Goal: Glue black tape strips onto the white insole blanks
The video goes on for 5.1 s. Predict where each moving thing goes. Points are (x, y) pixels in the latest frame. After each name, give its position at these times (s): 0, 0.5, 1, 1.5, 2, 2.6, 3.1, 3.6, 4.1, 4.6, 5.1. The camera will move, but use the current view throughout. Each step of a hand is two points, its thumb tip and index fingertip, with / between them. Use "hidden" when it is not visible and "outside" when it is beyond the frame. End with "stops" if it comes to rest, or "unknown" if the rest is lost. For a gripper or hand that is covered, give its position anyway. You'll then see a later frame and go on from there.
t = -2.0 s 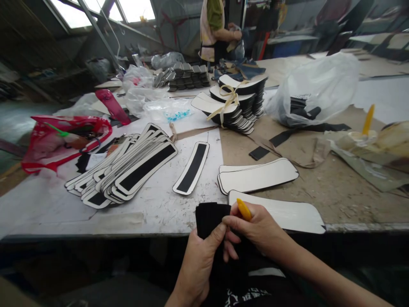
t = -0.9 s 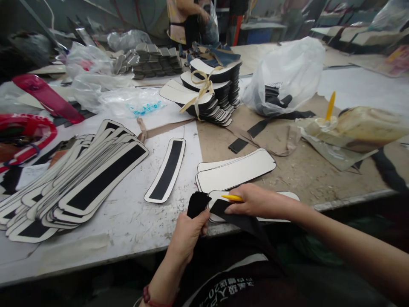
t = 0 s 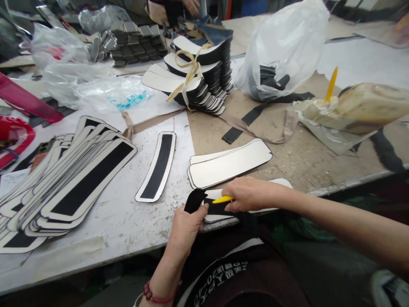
yellow-handled glue brush: (236, 198) (301, 192) (297, 189) (301, 185) (305, 184) (297, 181) (297, 182) (319, 189) (326, 193) (321, 197) (316, 201)
bundle of black tape strips: (194, 203) (197, 206) (196, 205) (197, 205) (199, 207) (197, 206) (199, 205) (199, 206) (191, 207) (176, 214) (162, 224)
black tape strip: (242, 215) (246, 201) (244, 201) (246, 202) (244, 200) (243, 198) (243, 199) (248, 197) (253, 197) (252, 196) (235, 205)
white insole blank: (246, 199) (246, 199) (246, 199) (246, 199) (246, 199) (246, 199) (246, 199) (246, 199) (255, 199) (252, 196) (236, 205)
left hand: (210, 203)/(202, 215) (213, 204)/(207, 216) (212, 206)/(207, 217) (214, 206)/(207, 214) (214, 206)/(207, 218) (216, 207)/(207, 218) (217, 206)/(208, 220) (216, 205)/(208, 221) (208, 206)/(205, 211) (195, 209)/(190, 222) (189, 216)/(185, 217)
right hand: (231, 209)/(232, 204) (276, 191)/(277, 190) (279, 187)/(275, 190) (274, 188)/(278, 188) (278, 183)/(281, 184) (272, 182)/(275, 180) (276, 184)/(276, 180) (297, 179)/(289, 181) (292, 178)/(304, 190) unknown

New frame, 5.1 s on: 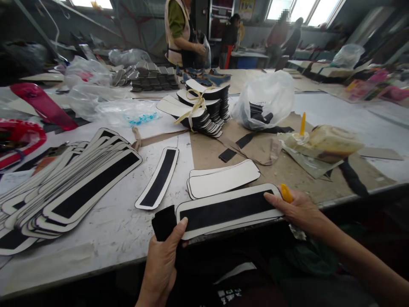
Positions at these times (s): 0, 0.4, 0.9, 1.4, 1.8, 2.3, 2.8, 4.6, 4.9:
yellow-handled glue brush: (291, 208) (291, 209) (288, 207) (290, 210) (286, 208) (286, 211) (286, 213) (282, 212) (278, 209)
bundle of black tape strips: (164, 224) (165, 225) (165, 225) (166, 230) (166, 232) (163, 232) (158, 231) (166, 228) (163, 229)
black tape strip: (228, 211) (228, 212) (225, 214) (230, 216) (229, 215) (229, 217) (227, 221) (230, 216) (223, 216)
white insole blank: (229, 211) (229, 212) (227, 215) (230, 217) (229, 216) (229, 219) (228, 222) (230, 218) (224, 218)
left hand: (189, 218)/(183, 221) (188, 219)/(182, 217) (189, 219)/(182, 220) (187, 223)/(181, 222) (189, 227)/(183, 224) (188, 226)/(182, 230) (183, 226)/(168, 214) (186, 223)/(181, 216) (184, 224)/(178, 215)
right hand: (265, 195)/(274, 207) (267, 198)/(272, 207) (266, 199)/(273, 208) (264, 201)/(270, 208) (262, 200)/(264, 206) (265, 201)/(267, 208) (268, 199)/(268, 206) (265, 189)/(266, 199) (255, 194)/(257, 201)

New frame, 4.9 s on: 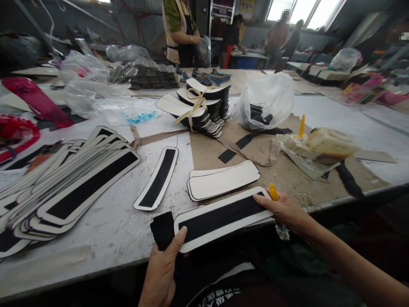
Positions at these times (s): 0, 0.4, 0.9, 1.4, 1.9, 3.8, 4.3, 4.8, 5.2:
yellow-handled glue brush: (278, 211) (277, 206) (277, 203) (284, 204) (288, 215) (345, 127) (317, 142) (335, 161) (245, 207)
bundle of black tape strips: (163, 231) (173, 231) (176, 232) (168, 234) (162, 233) hidden hidden (200, 212) (199, 221)
black tape strip: (224, 217) (221, 218) (222, 221) (223, 218) (222, 222) (161, 161) stops
white insole blank: (224, 219) (222, 220) (222, 223) (223, 220) (222, 224) (161, 162) stops
white insole blank: (236, 226) (236, 226) (236, 226) (236, 226) (236, 226) (236, 226) (236, 226) (250, 189) (240, 200)
left hand: (184, 226)/(177, 216) (196, 227)/(191, 225) (198, 230)/(192, 232) (193, 228)/(185, 222) (185, 233)/(180, 224) unknown
right hand: (255, 196)/(257, 202) (257, 197)/(258, 194) (262, 195)/(260, 198) (261, 199)/(270, 207) (268, 197)/(277, 209) (355, 107)/(336, 122) (307, 139)/(307, 144) (330, 157)/(328, 158) (250, 199)/(247, 202)

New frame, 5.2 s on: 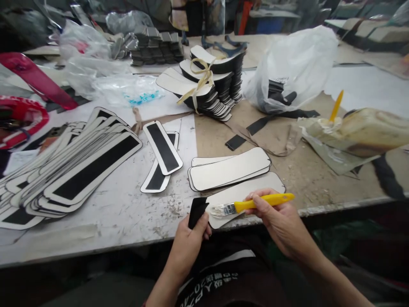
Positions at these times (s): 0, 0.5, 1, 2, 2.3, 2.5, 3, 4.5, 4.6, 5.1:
yellow-handled glue brush: (251, 205) (293, 196) (260, 219) (255, 229) (257, 213) (291, 199) (242, 234) (256, 219) (243, 221) (236, 244)
bundle of black tape strips: (197, 213) (195, 211) (195, 214) (194, 213) (194, 213) (195, 212) (196, 241) (180, 233) (181, 234) (196, 248)
white insole blank: (244, 199) (235, 202) (238, 203) stops
left hand: (208, 212)/(209, 230) (207, 213)/(207, 229) (207, 215)/(205, 232) (207, 214)/(207, 233) (206, 214)/(205, 232) (207, 213)/(206, 230) (209, 243)/(214, 264) (194, 232)/(196, 242) (195, 235)/(197, 248) (206, 246)/(216, 249)
right hand: (257, 196)/(253, 198) (289, 194)/(287, 194) (262, 216)/(259, 216) (254, 228)/(244, 224) (260, 212)/(256, 210) (285, 202)/(282, 197) (222, 238)/(225, 235) (229, 213)/(232, 218) (219, 222)/(224, 224) (219, 223)/(229, 236)

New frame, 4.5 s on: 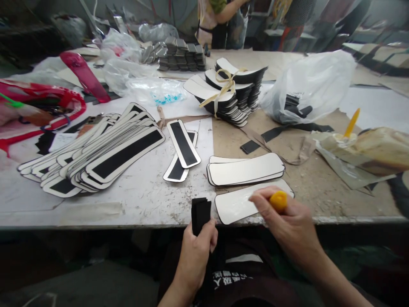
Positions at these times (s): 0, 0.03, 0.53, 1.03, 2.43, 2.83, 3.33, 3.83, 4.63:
yellow-handled glue brush: (278, 205) (266, 206) (256, 228) hidden (302, 195) (302, 189) (297, 188) (298, 189) (303, 187)
bundle of black tape strips: (201, 217) (202, 218) (217, 230) (201, 227) (204, 201) (207, 201) (208, 202) (209, 203) (212, 201)
black tape strip: hidden hidden (236, 203) hidden (247, 209) (242, 206) stops
left hand: (213, 217)/(214, 227) (215, 219)/(216, 231) (228, 228)/(234, 235) (219, 231)/(215, 237) (217, 206)/(213, 221) (219, 206)/(212, 228) (220, 205)/(214, 225) (221, 204)/(215, 220) (225, 202)/(219, 222)
right hand: (254, 198)/(254, 204) (244, 204)/(246, 209) (243, 208)/(249, 222) unknown

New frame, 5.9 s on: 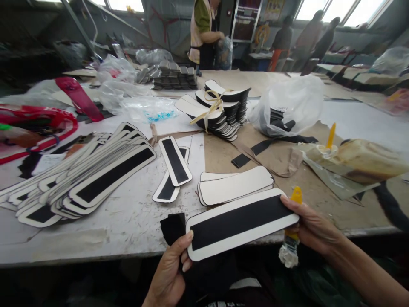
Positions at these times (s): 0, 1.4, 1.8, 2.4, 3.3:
yellow-handled glue brush: (292, 226) (341, 148) (325, 164) (367, 175) (266, 183)
bundle of black tape strips: (174, 229) hidden hidden hidden (194, 204)
white insole blank: (242, 223) (179, 165) stops
black tape strip: (241, 222) (179, 165) stops
right hand: (282, 199)/(289, 211) (335, 145)/(331, 145) (321, 164)/(316, 160) (369, 171)/(356, 171) (266, 179)/(265, 179)

